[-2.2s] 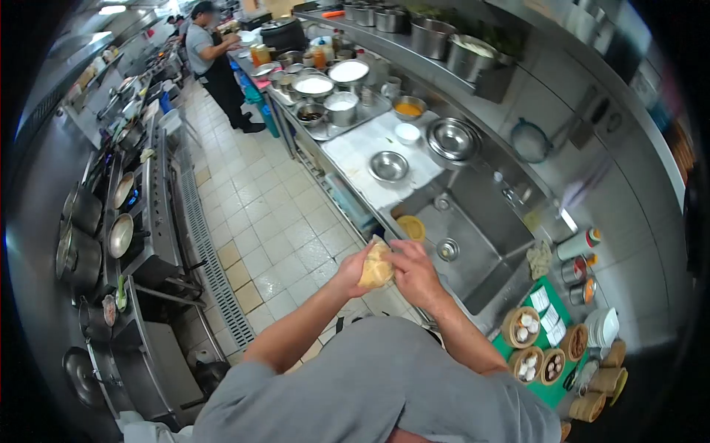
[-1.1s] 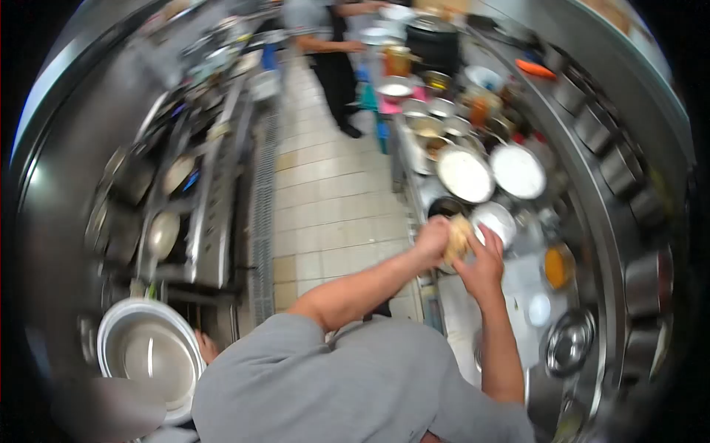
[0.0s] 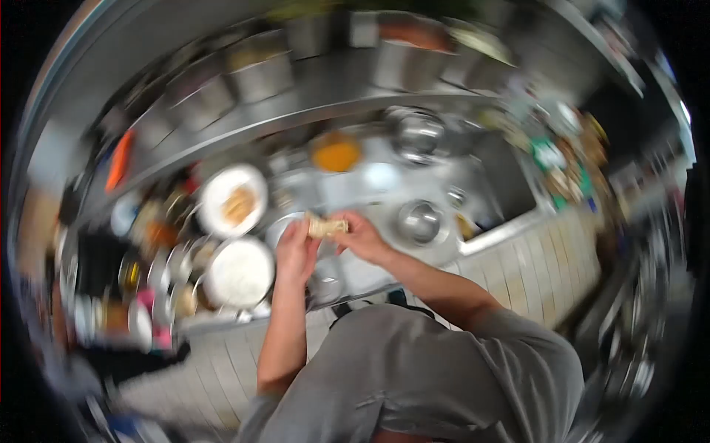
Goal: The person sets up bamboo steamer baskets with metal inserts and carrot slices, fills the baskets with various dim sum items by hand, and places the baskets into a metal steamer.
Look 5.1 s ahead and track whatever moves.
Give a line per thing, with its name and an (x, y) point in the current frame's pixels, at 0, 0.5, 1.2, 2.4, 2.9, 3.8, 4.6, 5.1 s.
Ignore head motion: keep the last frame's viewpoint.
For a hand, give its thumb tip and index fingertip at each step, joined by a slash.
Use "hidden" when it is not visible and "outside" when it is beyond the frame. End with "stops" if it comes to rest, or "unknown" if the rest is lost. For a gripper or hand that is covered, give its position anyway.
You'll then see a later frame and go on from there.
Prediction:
chrome faucet: (471, 124) (471, 124) (471, 124) (494, 121) (497, 123) (487, 118) (472, 121) (472, 121)
blue-gray scouring sponge: hidden (480, 222) (480, 222) (480, 222) (480, 222) (496, 210) (517, 218) (517, 218)
left hand: (297, 220)/(305, 215) (421, 220)/(416, 216) (470, 247)/(462, 239) (519, 183)/(511, 182) (507, 135)/(507, 143) (491, 134)/(486, 128) (370, 362)/(366, 371) (337, 371)/(339, 371)
right hand: (333, 233)/(329, 219) (481, 370)/(482, 369) (529, 251)/(527, 252) (505, 121)/(504, 121) (506, 145)/(503, 145) (518, 198)/(513, 196) (505, 212)/(491, 201) (263, 46)/(263, 39)

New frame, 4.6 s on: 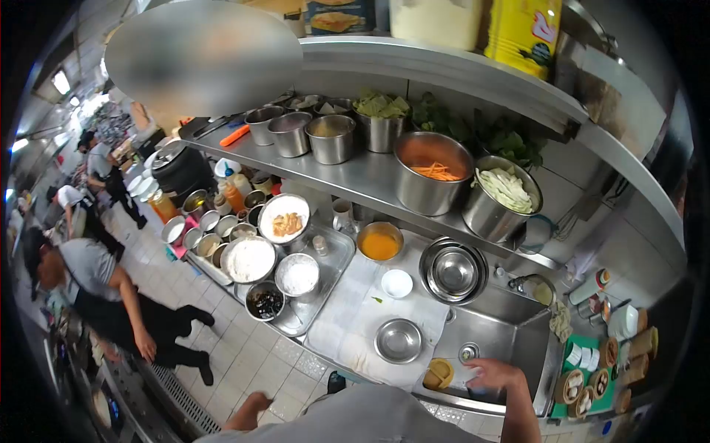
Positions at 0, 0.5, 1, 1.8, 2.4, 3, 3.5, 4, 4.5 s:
left hand: (275, 400)/(266, 404) (248, 380)/(250, 382) (268, 410)/(269, 413) (267, 383)/(267, 386) (277, 342)/(282, 338) (244, 363)/(247, 360) (278, 363)/(284, 359) (448, 413)/(451, 409) (522, 440)/(525, 430)
right hand: (470, 376)/(468, 360) (318, 127)/(325, 122) (333, 134)/(338, 126) (338, 114)/(340, 114) (396, 85)/(398, 78) (334, 144)/(337, 137) (324, 169)/(321, 163) outside outside

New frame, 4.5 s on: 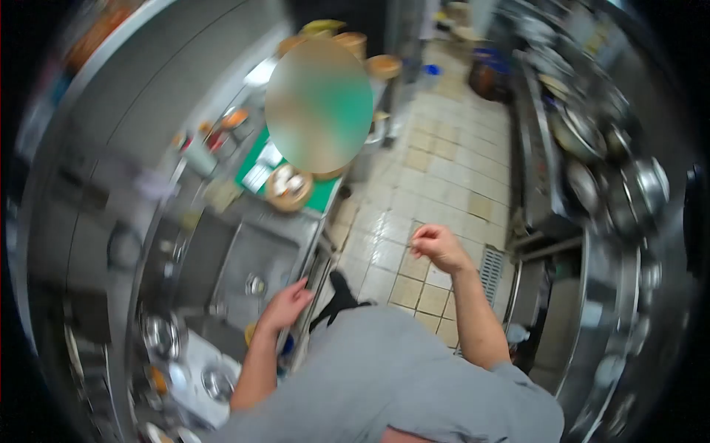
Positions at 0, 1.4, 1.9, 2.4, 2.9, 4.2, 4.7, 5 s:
dark gray refrigerator door with shelves: hidden hidden (389, 41) (389, 41) (421, 39) (446, 27) (450, 15) (446, 19)
whole orange carrot: hidden hidden hidden hidden outside (435, 1) (420, 24) (399, 89)
left hand: (310, 294)/(306, 278) (352, 136)/(346, 136) (412, 15)/(403, 9) outside (461, 21)/(457, 23) outside (443, 24)/(435, 21) (414, 78)/(415, 85)
right hand: (412, 239)/(412, 237) (380, 86)/(383, 88) (497, 156)/(497, 158) (483, 101)/(482, 105) (467, 33)/(463, 34) (488, 2)/(483, 3) outside outside

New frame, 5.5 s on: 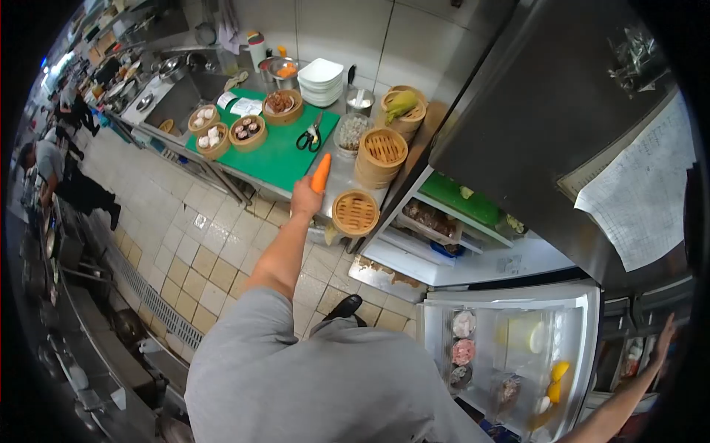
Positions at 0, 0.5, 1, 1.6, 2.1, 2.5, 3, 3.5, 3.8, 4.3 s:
dark gray refrigerator door with shelves: (516, 357) (516, 357) (516, 357) (464, 342) (455, 247) stops
left hand: (323, 188)/(311, 176) (266, 278)/(253, 266) (254, 321)/(248, 316) (303, 305)/(302, 302) (370, 339)/(369, 332) (426, 349)/(425, 343) (518, 340)/(513, 337) (441, 368)/(430, 360) (342, 398)/(339, 400) (297, 383)/(295, 383)
right hand: (673, 313)/(671, 314) (575, 419)/(590, 412) outside/(570, 437) outside outside (486, 439)/(489, 436) outside (483, 424)/(483, 421) (490, 384)/(490, 382) (539, 299)/(555, 286)

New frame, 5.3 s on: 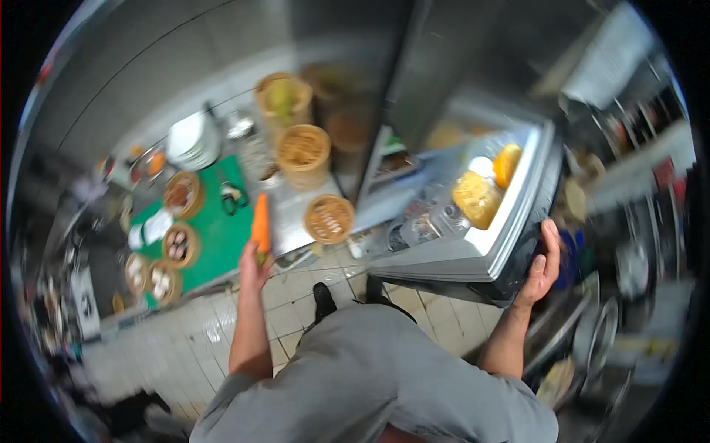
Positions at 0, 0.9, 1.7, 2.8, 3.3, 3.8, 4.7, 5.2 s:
dark gray refrigerator door with shelves: (488, 216) (504, 241) outside stops
whole orange carrot: (261, 226) (533, 177) hidden hidden hidden hidden hidden hidden
bamboo basket of dark-wrapped pink dumplings: (180, 245) (180, 245) (180, 245) (180, 245) (180, 245) (180, 245) (187, 241) (200, 228)
left hand: (254, 238)/(260, 234) (519, 213)/(505, 172) (176, 408)/(177, 407) (180, 412)/(183, 409) (176, 406)/(179, 406) (145, 367)/(146, 362) (139, 282)/(136, 271) (143, 276)/(141, 275)
right hand: (540, 253)/(543, 221) (579, 318)/(583, 289) (196, 349)/(198, 346) (132, 168)/(135, 166) (126, 170)/(129, 168) (157, 189)/(163, 188) (185, 229)/(186, 215) (189, 207)/(186, 188)

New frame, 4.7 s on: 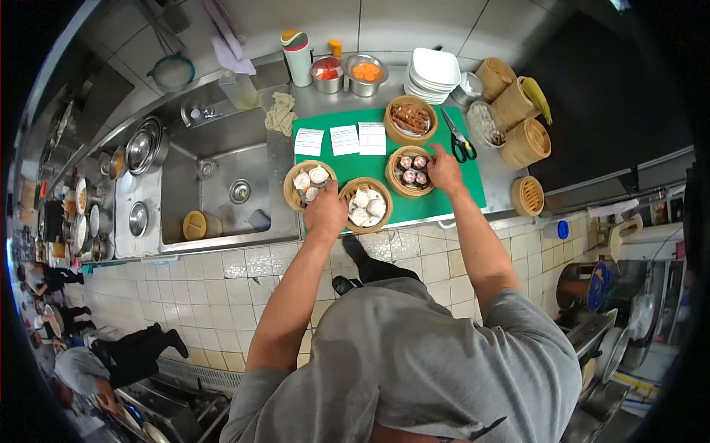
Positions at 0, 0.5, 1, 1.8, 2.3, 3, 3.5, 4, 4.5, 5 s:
bamboo basket of white dumplings with carrot slices: (309, 184) (312, 185) (309, 261) outside outside stops
bamboo basket of white buns: (365, 205) (362, 207) (370, 270) outside outside stops
bamboo basket of dark-wrapped pink dumplings: (412, 171) (432, 163) (439, 168) (347, 346) outside outside outside outside stops
bamboo basket of brown chicken feet: (410, 120) (411, 117) (412, 124) (288, 370) outside outside outside outside outside hidden
left hand: (341, 200)/(334, 184) (345, 194)/(337, 192) (344, 269)/(335, 266) outside outside outside unknown
right hand: (431, 159)/(432, 144) (441, 139)/(435, 118) (434, 146)/(425, 135) (332, 376)/(316, 377) outside outside outside outside outside outside

